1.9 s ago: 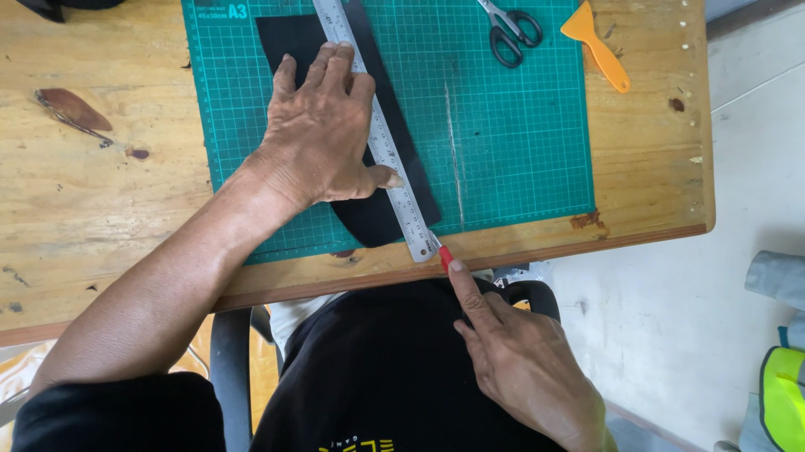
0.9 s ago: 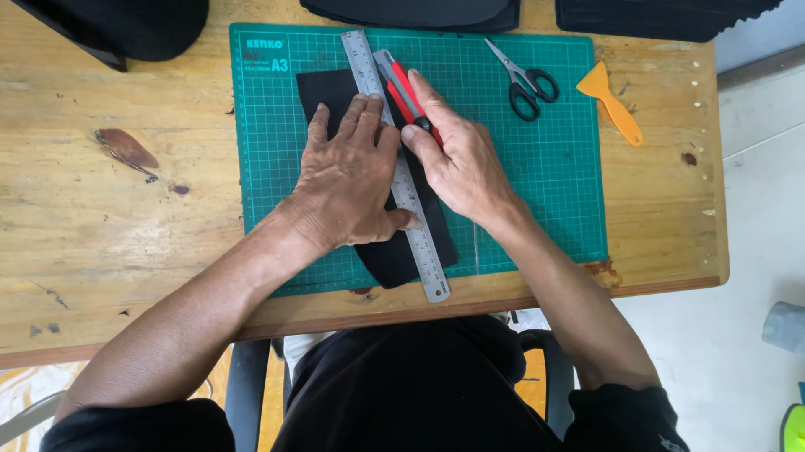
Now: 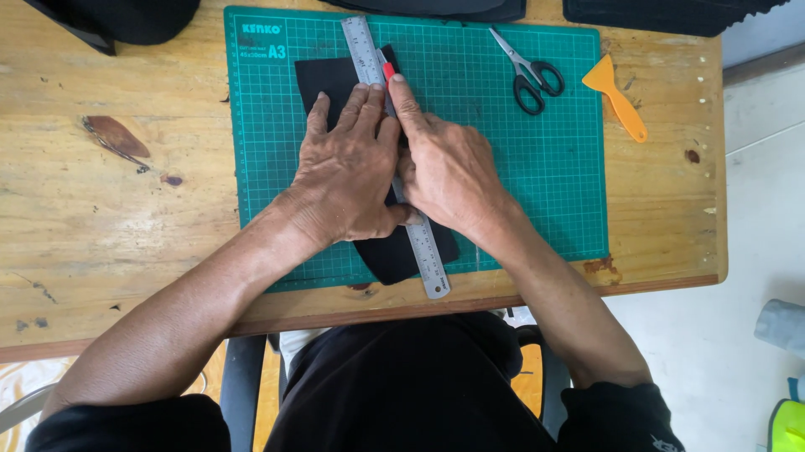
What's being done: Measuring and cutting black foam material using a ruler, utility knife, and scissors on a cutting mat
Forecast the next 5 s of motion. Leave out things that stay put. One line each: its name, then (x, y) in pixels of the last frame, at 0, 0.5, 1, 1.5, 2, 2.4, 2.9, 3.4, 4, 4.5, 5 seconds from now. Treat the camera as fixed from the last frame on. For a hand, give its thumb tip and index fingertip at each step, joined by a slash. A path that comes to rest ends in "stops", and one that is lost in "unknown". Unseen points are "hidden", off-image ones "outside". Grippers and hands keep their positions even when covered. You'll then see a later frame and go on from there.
red utility knife: (399, 90) (400, 99) (413, 141) (427, 195) (448, 251) (461, 287) (500, 328) (480, 51) (404, 91) (394, 85) (400, 106)
thin black foam strip: (419, 151) (419, 151) (419, 151) (419, 151) (419, 151) (419, 151) (419, 151) (432, 153) (491, 116) stops
right hand: (402, 149)/(397, 73) (417, 159)/(401, 83) (435, 193)/(412, 116) (449, 246)/(427, 176) (472, 306)/(446, 236) (477, 344)/(466, 275) (526, 379)/(504, 308) (473, 95)/(501, 1) (417, 132)/(409, 54) (408, 145)/(394, 68) (417, 168)/(399, 91)

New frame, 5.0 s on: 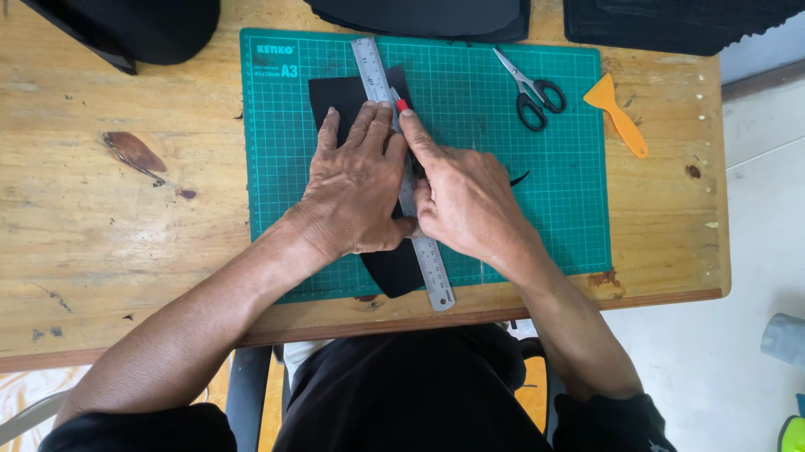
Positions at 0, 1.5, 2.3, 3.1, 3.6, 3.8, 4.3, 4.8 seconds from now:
red utility knife: (407, 122) (500, 158) (448, 164) stops
thin black foam strip: (517, 180) (478, 124) (470, 122) (462, 113) (525, 124) (593, 152) (669, 234) hidden
left hand: (419, 231)/(399, 128) (424, 233)/(395, 137) (421, 235)/(396, 142) (423, 235)/(399, 140) (424, 235)/(397, 140) (424, 235)/(397, 138) (422, 235)/(394, 139) (422, 212)/(388, 122)
right hand: (424, 182)/(407, 108) (494, 197)/(510, 123) (461, 169)/(471, 133) (466, 115)/(477, 122) (506, 126)/(517, 131) (570, 148)/(578, 151) (668, 232)/(668, 232) (607, 216)/(614, 205)

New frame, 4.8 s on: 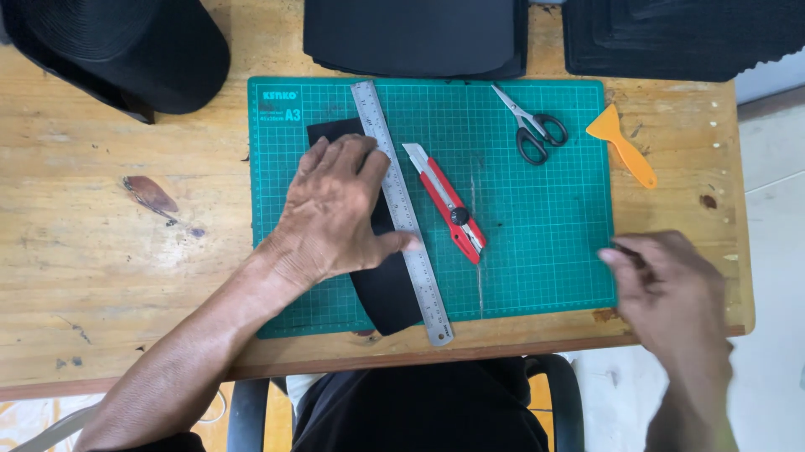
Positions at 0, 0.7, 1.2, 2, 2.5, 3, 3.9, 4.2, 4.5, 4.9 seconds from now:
steel ruler: (402, 213) (402, 213) (462, 165) (462, 155) stops
black rectangular foam sheet: (371, 226) (369, 219) (367, 218) (351, 199) (376, 252) (382, 180) (330, 189) (313, 188) stops
orange plastic scraper: (621, 144) (621, 144) (621, 144) (613, 149) (515, 162) (553, 157) (473, 180) (405, 179) (387, 179) (446, 191)
left hand: (417, 249)/(382, 163) (330, 141)/(318, 110) (325, 153)/(319, 117) (336, 116)/(301, 117) (404, 178)/(373, 152) (341, 195)/(361, 179) (363, 233)/(373, 176) (350, 239)/(366, 177) (351, 238)/(361, 174) (353, 234)/(361, 175)
right hand: (606, 252)/(614, 241) (458, 184)/(464, 175) (471, 204)/(465, 189) (614, 144)/(616, 149) (470, 183)/(471, 152) (496, 149)/(501, 150) (472, 195)/(468, 177) (418, 180)/(400, 179) (409, 183)/(395, 182) (477, 201)/(443, 193)

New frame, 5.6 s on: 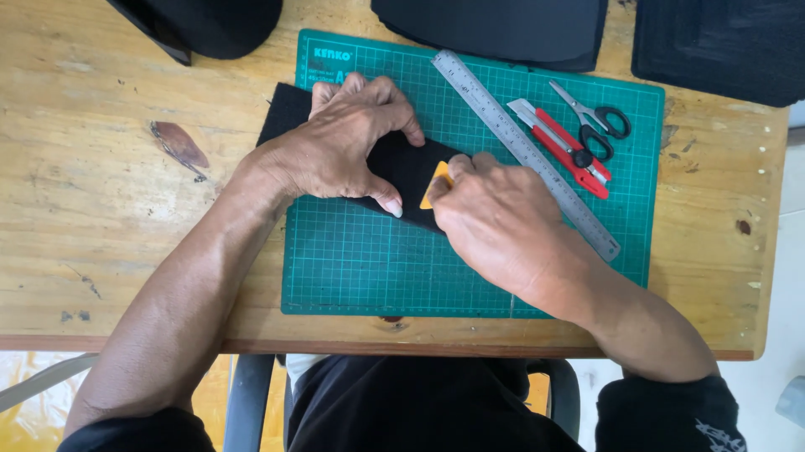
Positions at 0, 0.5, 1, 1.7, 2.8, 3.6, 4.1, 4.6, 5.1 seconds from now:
black rectangular foam sheet: (375, 166) (375, 166) (375, 166) (403, 182) (397, 199) stops
orange plastic scraper: (444, 188) (512, 228) (459, 220) (491, 204) (457, 235) (423, 192) (425, 163) (429, 200) (442, 167)
left hand: (395, 221)/(420, 150) (400, 217)/(423, 149) (393, 211)/(422, 151) (407, 211)/(435, 155) (373, 235)/(397, 156) (372, 235)/(388, 157) (375, 236)/(389, 157) (374, 233)/(389, 156) (381, 211)/(388, 149)
right hand: (466, 203)/(444, 188) (541, 252)/(512, 227) (479, 237)/(464, 221) (479, 217)/(479, 170) (488, 253)/(454, 241) (448, 200)/(436, 196) (456, 164)/(439, 166) (456, 211)/(443, 206) (450, 184)/(468, 182)

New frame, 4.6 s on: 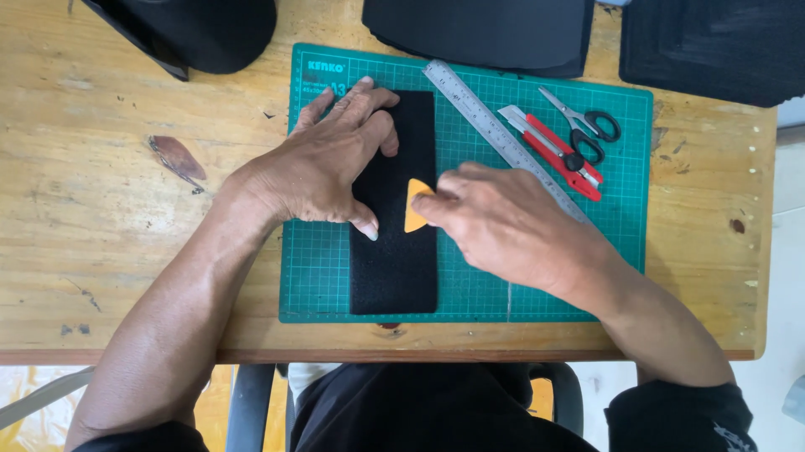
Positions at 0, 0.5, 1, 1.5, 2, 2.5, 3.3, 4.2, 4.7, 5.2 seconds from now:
black rectangular foam sheet: (394, 202) (394, 202) (394, 202) (394, 202) (394, 202) (394, 202) (381, 189) (361, 177) stops
orange plastic scraper: (423, 206) (434, 173) (469, 174) (465, 161) (446, 132) (474, 138) (466, 236) (418, 160) (505, 191) (453, 204)
left hand: (370, 239)/(382, 163) (376, 217)/(381, 156) (369, 223)/(374, 146) (369, 225)/(372, 148) (370, 227)/(375, 147) (398, 195)/(357, 125) (390, 186)/(406, 180) (375, 214)/(392, 158) (382, 216)/(404, 163) (380, 218)/(405, 161)
right hand: (450, 215)/(437, 211) (443, 189)/(460, 186) (495, 178)/(498, 196) (492, 161)/(490, 175) (478, 131)/(481, 150) (483, 145)/(485, 157) (472, 255)/(461, 239) (425, 170)/(434, 181) (521, 203)/(524, 212) (469, 212)/(458, 221)

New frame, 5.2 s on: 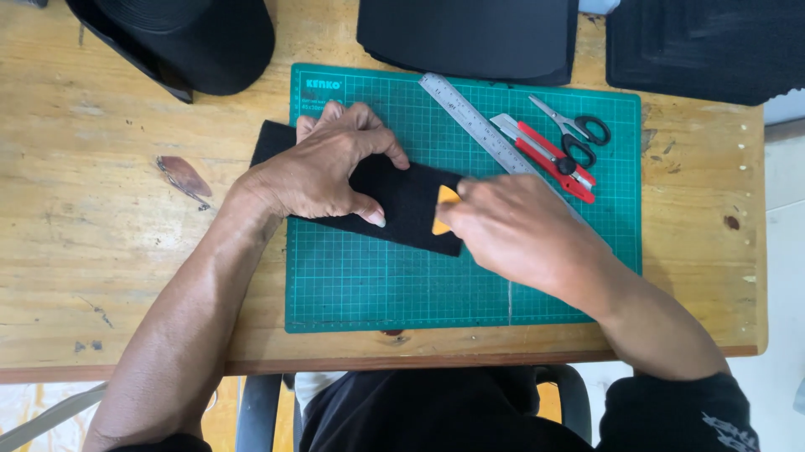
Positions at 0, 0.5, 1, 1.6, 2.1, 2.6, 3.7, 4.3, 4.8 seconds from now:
black rectangular foam sheet: (361, 188) (361, 188) (361, 188) (361, 188) (361, 188) (368, 178) (352, 176) (381, 123) (397, 134)
orange plastic scraper: (449, 211) (436, 221) (423, 228) (420, 171) (552, 177) (594, 178) hidden (683, 212) (683, 212)
black-handled scissors: (570, 128) (570, 128) (570, 128) (570, 128) (570, 128) (570, 128) (570, 128) (581, 129) (584, 142)
left hand: (380, 226)/(402, 171) (379, 226)/(406, 172) (382, 228)/(407, 174) (383, 229)/(406, 174) (387, 218)/(406, 169) (450, 189)/(444, 157) (426, 227)/(434, 126) (461, 158)/(452, 177) (440, 204)/(452, 148)
right hand: (464, 219)/(455, 228) (455, 233)/(442, 226) (445, 242)/(432, 233) (444, 171)/(435, 183) (579, 194)/(543, 179) (594, 190)/(595, 205) (641, 169)/(659, 153) (586, 148)/(597, 121) (582, 152)/(601, 142)

